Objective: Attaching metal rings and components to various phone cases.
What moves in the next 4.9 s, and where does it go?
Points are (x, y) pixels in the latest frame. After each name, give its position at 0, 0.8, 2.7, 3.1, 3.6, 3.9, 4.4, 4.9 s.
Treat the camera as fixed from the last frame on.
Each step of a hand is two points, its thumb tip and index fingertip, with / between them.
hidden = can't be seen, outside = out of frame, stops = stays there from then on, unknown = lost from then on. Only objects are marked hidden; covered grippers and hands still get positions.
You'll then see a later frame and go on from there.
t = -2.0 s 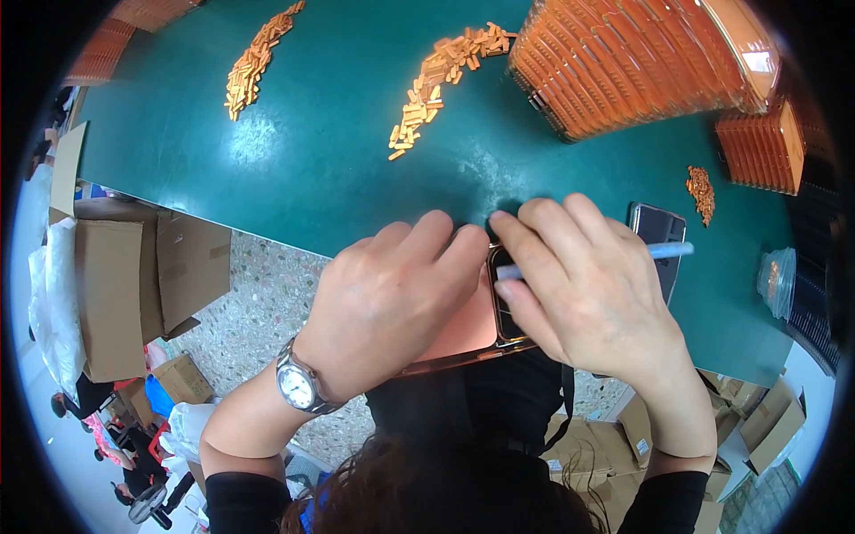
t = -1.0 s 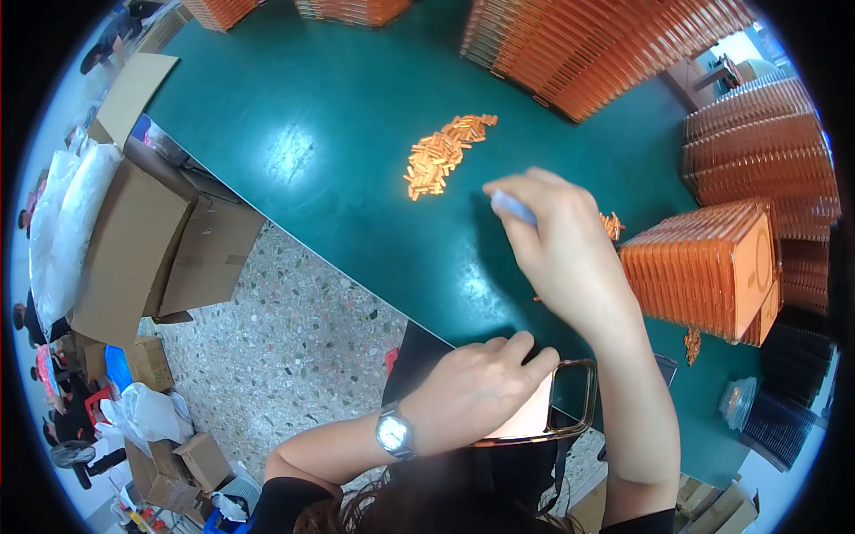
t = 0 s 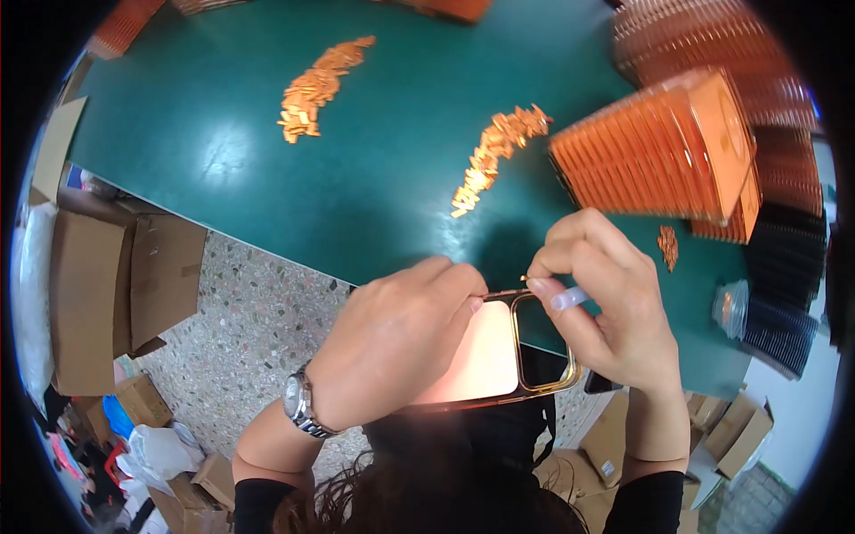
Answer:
orange phone case with clear rim: (478, 354) (526, 349) (732, 129) stops
orange phone case with clear rim: (752, 200) (752, 200) (752, 200) (749, 199) (755, 276) (527, 323) (519, 345) (521, 350)
light blue pen-shaped tool: (588, 291) (598, 306) (672, 276) (666, 273) (669, 281) (683, 278) (460, 180) (400, 129)
left hand: (471, 308)/(471, 302) (526, 303)/(512, 300) (702, 182)/(754, 79) (745, 221)/(760, 158) (763, 290)/(759, 243) (514, 291)/(510, 261) (515, 314)/(514, 298) (519, 313)/(518, 296)
right hand: (540, 291)/(548, 278) (552, 311)/(557, 293) (646, 261)/(661, 249) (646, 260)/(654, 258) (640, 260)/(648, 257) (654, 255)/(669, 246) (384, 179)/(368, 161) (330, 134)/(339, 127)

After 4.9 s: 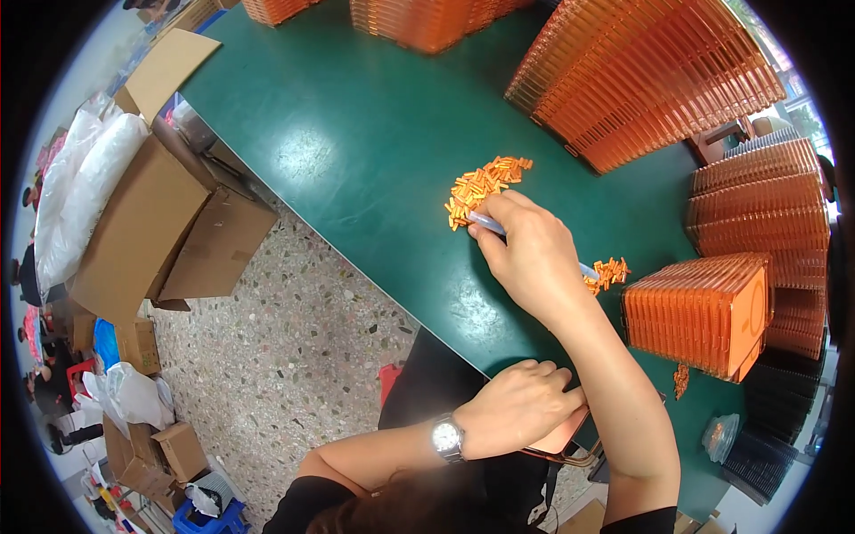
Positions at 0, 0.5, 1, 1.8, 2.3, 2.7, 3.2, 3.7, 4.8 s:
orange phone case with clear rim: (558, 434) (545, 424) (545, 423) (549, 424) (553, 423) (554, 426) (555, 420) (533, 433) (531, 438)
light blue pen-shaped tool: (532, 246) (639, 385) (628, 405) (633, 405) (631, 410) (634, 413) (634, 409) (628, 408) (648, 451)
left hand: (565, 406)/(568, 393) (565, 402)/(559, 391) (574, 396)/(569, 389) (573, 387)/(574, 383) (576, 392)/(571, 387) (574, 395)/(570, 391) (573, 389)/(568, 384) (553, 399)/(548, 393) (556, 412)/(563, 404)
right hand: (479, 226)/(484, 222) (600, 378)/(602, 373) (598, 403)/(602, 399) (604, 401)/(613, 388) (591, 402)/(597, 386) (597, 411)/(601, 396) (595, 406)/(596, 395) (583, 409)/(596, 377) (618, 437)/(668, 418)

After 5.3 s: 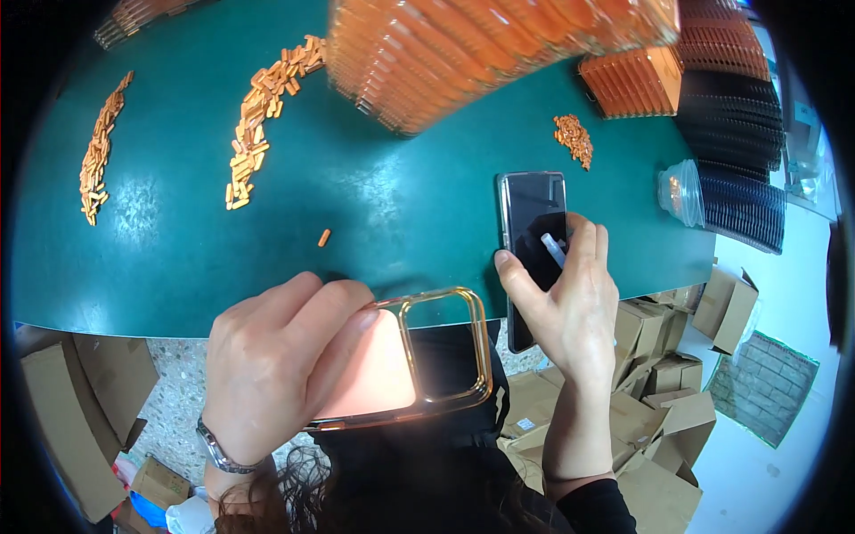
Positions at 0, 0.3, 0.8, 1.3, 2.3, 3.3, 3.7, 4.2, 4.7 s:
orange phone case with clear rim: (383, 363) (379, 367) (373, 379) (333, 379) (446, 347) (437, 325) stops
light blue pen-shaped tool: (564, 260) (565, 258) (557, 257) (449, 230) (541, 268) (560, 247) (556, 249) stops
black smartphone: (536, 258) (534, 258) (524, 256) (506, 251) stops
small orange button piece: (323, 238) (323, 238) (323, 238) (324, 237) (465, 271) hidden hidden hidden hidden
left hand: (363, 316)/(354, 306) (357, 320)/(350, 310) (356, 334)/(351, 321) (309, 343)/(302, 332) (433, 286)/(421, 281) (433, 270)/(414, 274) (432, 273)/(415, 276) (424, 269)/(414, 273) (414, 269)/(415, 262)
right hand: (500, 257)/(568, 217) (502, 257)/(568, 217) (484, 256)/(566, 214) (390, 245)/(353, 224) (485, 278)/(495, 270) (494, 277)/(481, 240) (484, 279)/(475, 245) (488, 275)/(478, 245) (472, 288)/(471, 252)

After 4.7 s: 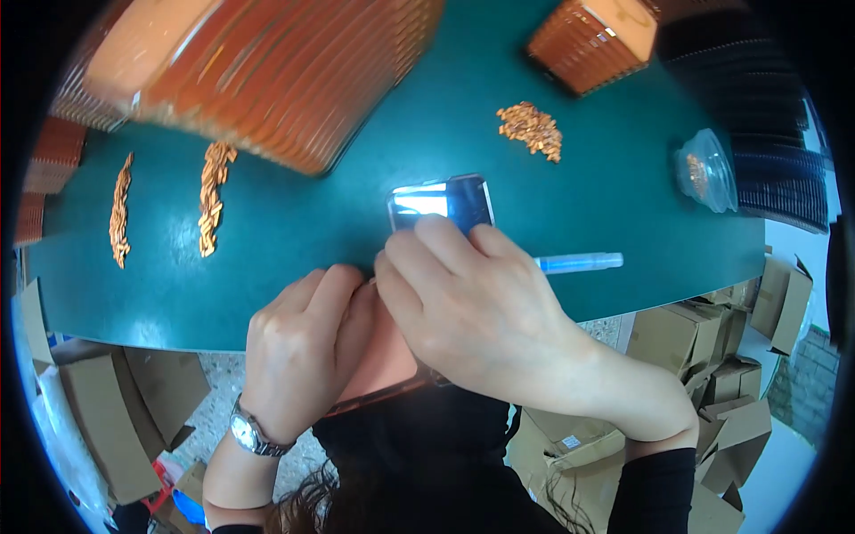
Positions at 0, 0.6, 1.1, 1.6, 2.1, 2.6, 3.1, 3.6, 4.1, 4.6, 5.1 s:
orange phone case with clear rim: (385, 350) (357, 362) (366, 359) (371, 351) (371, 351) (373, 356) (365, 353) (373, 369) (421, 364) hidden outside
light blue pen-shaped tool: (508, 267) (583, 197) (589, 197) (575, 195) (507, 267) (488, 274) (497, 247) (528, 267) (659, 250) (645, 149) (634, 151)
left hand: (358, 297)/(353, 291) (336, 304)/(340, 294) (345, 303)/(350, 293) (352, 296)/(354, 284) (364, 297)/(363, 286) (366, 302)/(355, 298) (365, 290)/(356, 291) (354, 311)/(355, 301) (401, 468)/(372, 260) unknown
right hand: (416, 314)/(409, 278) (531, 195)/(510, 163) (539, 195)/(533, 182) (542, 188)/(540, 180) (450, 285)/(446, 266) (431, 301)/(414, 275) (439, 290)/(418, 250) (444, 301)/(425, 265) (509, 281)/(559, 242) (615, 113)/(625, 96) (599, 113)/(603, 109)

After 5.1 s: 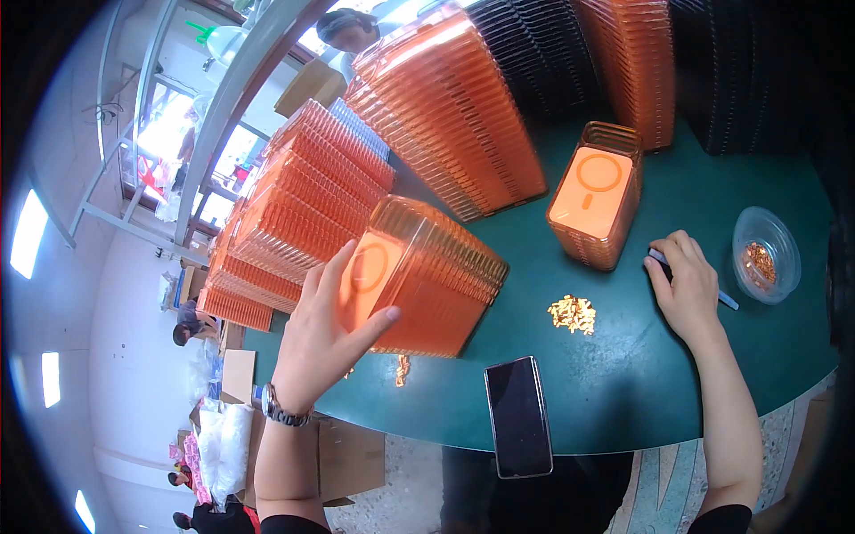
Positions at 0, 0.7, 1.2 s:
orange phone case with clear rim: (593, 184) (593, 184) (589, 145)
left hand: (395, 313)/(348, 240) (616, 214)/(574, 136) (604, 196)/(548, 127)

